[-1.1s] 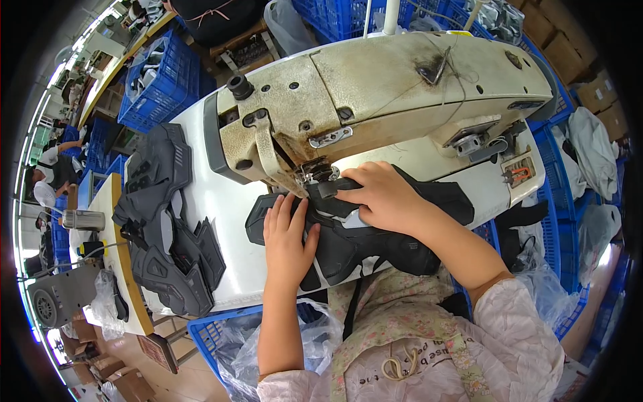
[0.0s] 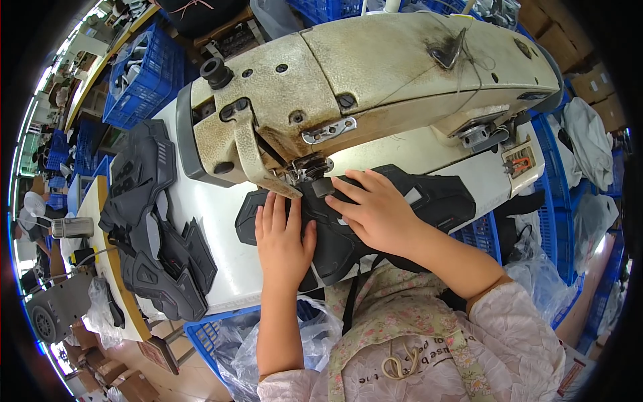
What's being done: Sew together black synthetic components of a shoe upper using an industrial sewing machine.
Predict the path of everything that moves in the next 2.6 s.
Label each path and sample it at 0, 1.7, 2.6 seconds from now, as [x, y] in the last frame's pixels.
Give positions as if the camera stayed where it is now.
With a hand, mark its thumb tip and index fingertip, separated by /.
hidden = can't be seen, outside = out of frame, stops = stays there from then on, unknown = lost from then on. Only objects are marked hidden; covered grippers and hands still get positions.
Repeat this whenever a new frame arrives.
black synthetic shoe upper: [347, 238] [342, 229] [341, 226]
left hand: [307, 223]/[294, 195] [304, 208]/[287, 177] [303, 206]/[286, 178]
right hand: [347, 218]/[332, 200] [343, 204]/[329, 186] [342, 203]/[328, 186]

